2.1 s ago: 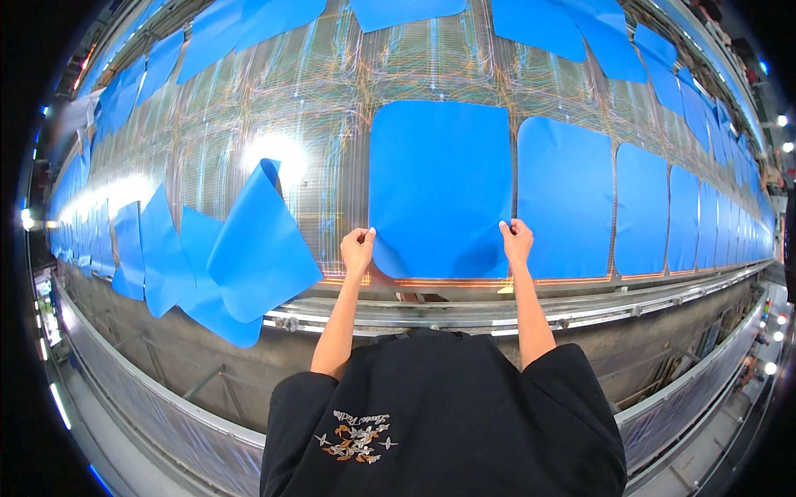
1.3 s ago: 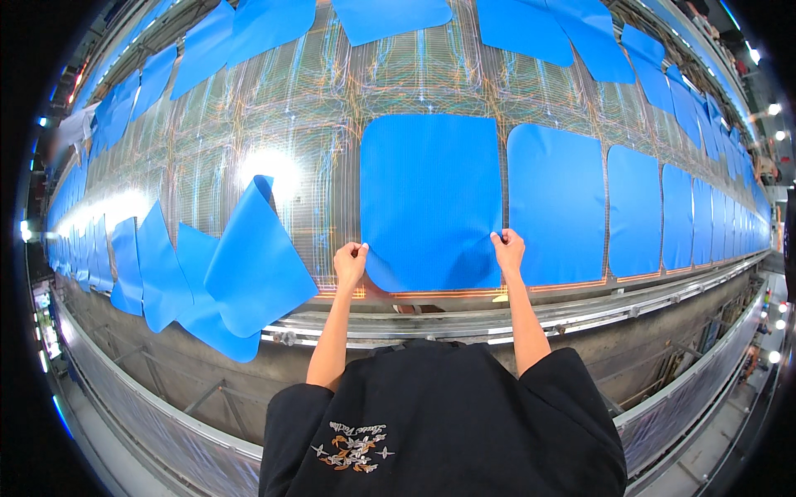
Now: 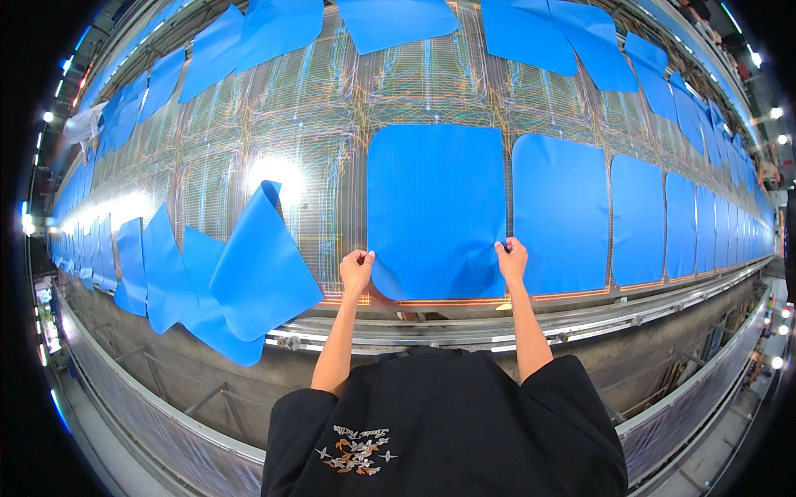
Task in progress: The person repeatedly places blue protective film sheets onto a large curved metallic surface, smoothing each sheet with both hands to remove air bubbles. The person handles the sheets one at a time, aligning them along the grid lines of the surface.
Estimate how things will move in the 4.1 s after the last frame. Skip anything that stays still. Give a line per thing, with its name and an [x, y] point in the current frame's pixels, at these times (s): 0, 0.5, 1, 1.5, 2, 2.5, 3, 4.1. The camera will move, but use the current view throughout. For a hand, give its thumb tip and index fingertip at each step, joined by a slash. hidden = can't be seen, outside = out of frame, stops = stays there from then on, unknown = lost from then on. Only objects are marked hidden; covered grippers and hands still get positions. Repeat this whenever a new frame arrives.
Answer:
left hand: [372, 252]/[368, 258] [372, 251]/[368, 258] [377, 277]/[375, 280] [375, 275]/[374, 281] [388, 281]/[374, 270] [434, 201]/[426, 176] [426, 168]/[421, 143] [446, 249]/[439, 220]
right hand: [497, 242]/[503, 244] [498, 240]/[504, 242] [499, 267]/[505, 270] [500, 273]/[505, 277] [481, 281]/[492, 270] [440, 209]/[434, 184] [438, 169]/[443, 144] [453, 228]/[463, 201]

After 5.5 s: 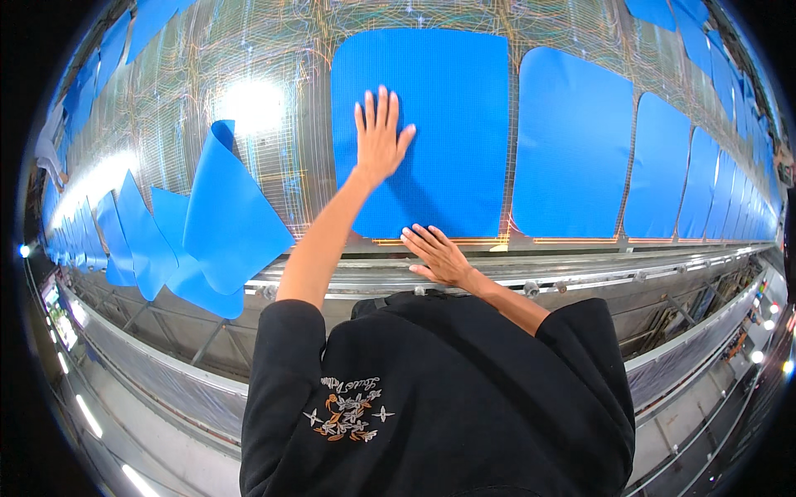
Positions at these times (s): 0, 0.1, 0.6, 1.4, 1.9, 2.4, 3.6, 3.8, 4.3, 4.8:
blue film sheet: [231, 214] [231, 214] [231, 214] [233, 212] [227, 259] [230, 330] [274, 145] stops
left hand: [413, 128]/[395, 96] [422, 164]/[414, 131] [419, 254]/[418, 224] [224, 263]/[221, 267] [174, 381]/[186, 372] [157, 350]/[174, 346] [230, 205]/[234, 206] [231, 207]/[234, 208] [227, 198]/[227, 191] [217, 169]/[219, 172]
right hand: [411, 270]/[405, 237] [411, 268]/[406, 236] [412, 252]/[412, 244] [296, 246]/[302, 243] [323, 238]/[320, 218] [420, 387]/[453, 357] [346, 165]/[353, 165] [346, 165]/[354, 163] [341, 163]/[354, 158] [331, 118]/[343, 119]

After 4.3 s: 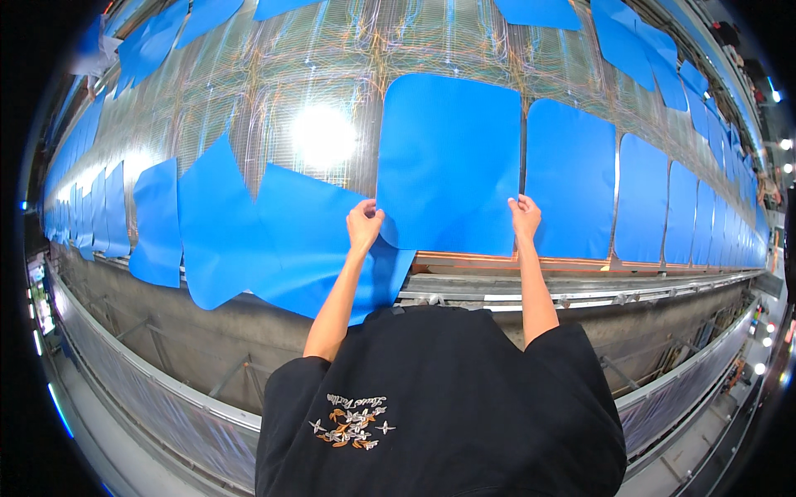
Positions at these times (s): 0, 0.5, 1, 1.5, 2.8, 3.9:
left hand: [381, 208]/[375, 202] [377, 174]/[372, 179] [377, 173]/[373, 179] [382, 176]/[373, 178] [405, 198]/[393, 181] [433, 91]/[429, 69]
right hand: [510, 196]/[516, 194] [514, 158]/[517, 161] [514, 160]/[517, 164] [514, 160]/[520, 163] [484, 172]/[501, 156] [478, 128]/[484, 107]

